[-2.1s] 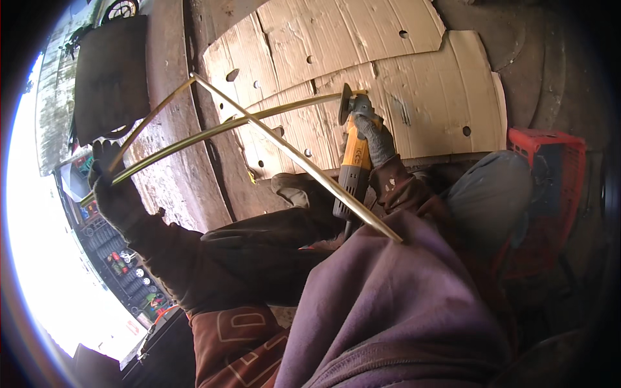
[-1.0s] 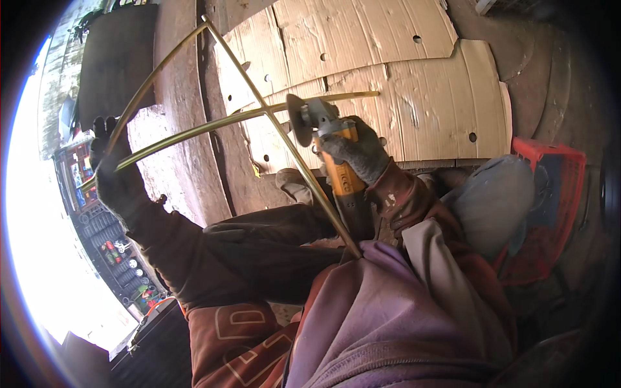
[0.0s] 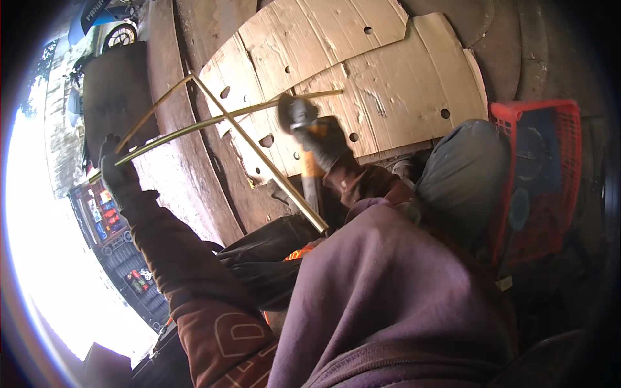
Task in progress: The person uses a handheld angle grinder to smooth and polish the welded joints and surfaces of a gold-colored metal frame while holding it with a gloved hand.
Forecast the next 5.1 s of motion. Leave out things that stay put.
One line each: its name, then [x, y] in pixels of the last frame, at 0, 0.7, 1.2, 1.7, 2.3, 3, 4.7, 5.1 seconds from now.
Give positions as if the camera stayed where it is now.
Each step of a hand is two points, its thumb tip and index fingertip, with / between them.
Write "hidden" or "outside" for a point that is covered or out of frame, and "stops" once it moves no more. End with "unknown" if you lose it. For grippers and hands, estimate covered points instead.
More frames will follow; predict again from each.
gold metal tube frame: [228, 115] [229, 113] [232, 117] [231, 120] [225, 123] [233, 121] [232, 129] [235, 129]
orange and gray angle grinder: [309, 150] [315, 152] [302, 161] [304, 156] [297, 160] [329, 149] [322, 154] [286, 169]
left hand: [108, 153]/[108, 139] [88, 153]/[93, 138] [87, 157]/[90, 142] [110, 143]/[113, 138] [111, 151]/[112, 147] [119, 137]/[110, 141] [102, 179]/[110, 165] [105, 181]/[115, 159]
right hand: [298, 131]/[304, 128] [303, 129]/[305, 128] [289, 136]/[293, 139] [288, 141]/[293, 136] [286, 135]/[291, 139] [323, 120]/[324, 125] [309, 129]/[317, 129] [270, 155]/[289, 138]

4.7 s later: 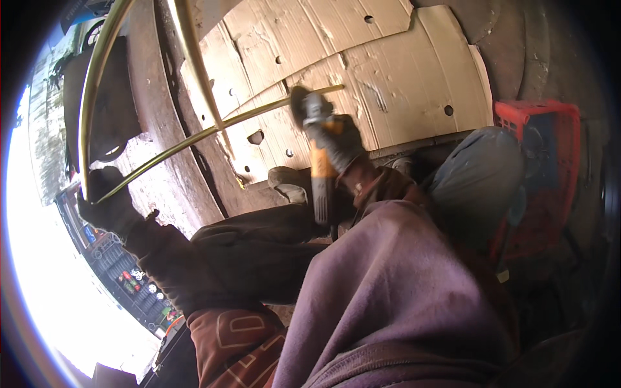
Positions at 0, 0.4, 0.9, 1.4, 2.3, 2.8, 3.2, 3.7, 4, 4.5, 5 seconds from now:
gold metal tube frame: [219, 126] [223, 127] [223, 125] [223, 123] [222, 119] [226, 114] [223, 113] [228, 85] [140, 99] [195, 163] [223, 179]
orange and gray angle grinder: [321, 153] [284, 172] [288, 169] [293, 169] [289, 170] [300, 167] [296, 169] [359, 126] [346, 132] [326, 160] [253, 177]
left hand: [81, 194]/[89, 177] [85, 196]/[93, 170] [89, 189]/[97, 164] [87, 194]/[96, 162] [96, 197]/[93, 186] [92, 198]/[88, 182] [81, 194]/[72, 174] [36, 142]/[50, 125] unknown
right hand: [307, 127]/[315, 125] [266, 157]/[285, 137] [272, 150]/[291, 131] [280, 145]/[295, 136] [276, 144]/[278, 142] [285, 137]/[287, 139] [278, 146]/[282, 144] [363, 90]/[366, 80] [340, 98]/[342, 88] [310, 165]/[319, 140] [264, 174]/[274, 150]

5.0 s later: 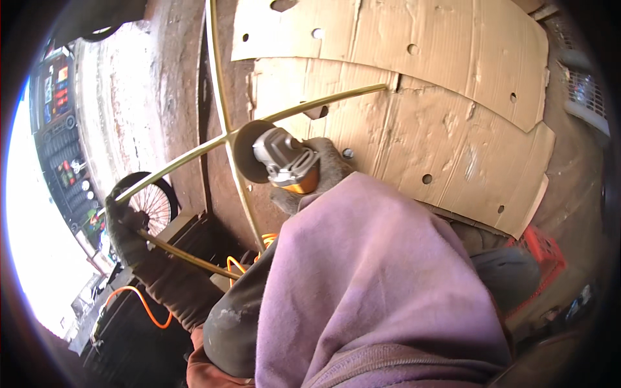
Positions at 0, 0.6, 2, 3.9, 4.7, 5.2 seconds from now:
gold metal tube frame: [228, 137] [213, 139] [222, 124] [218, 123] [221, 125] [216, 121]
orange and gray angle grinder: [294, 173] [324, 161] [296, 169] hidden hidden [321, 170]
left hand: [107, 200]/[119, 195] [108, 194]/[117, 188] [59, 202]/[69, 189] [77, 193]/[85, 199] [79, 196]/[87, 188] [52, 210]/[57, 196]
right hand: [316, 180]/[338, 151] [316, 162]/[337, 143] [311, 164]/[334, 141] unknown

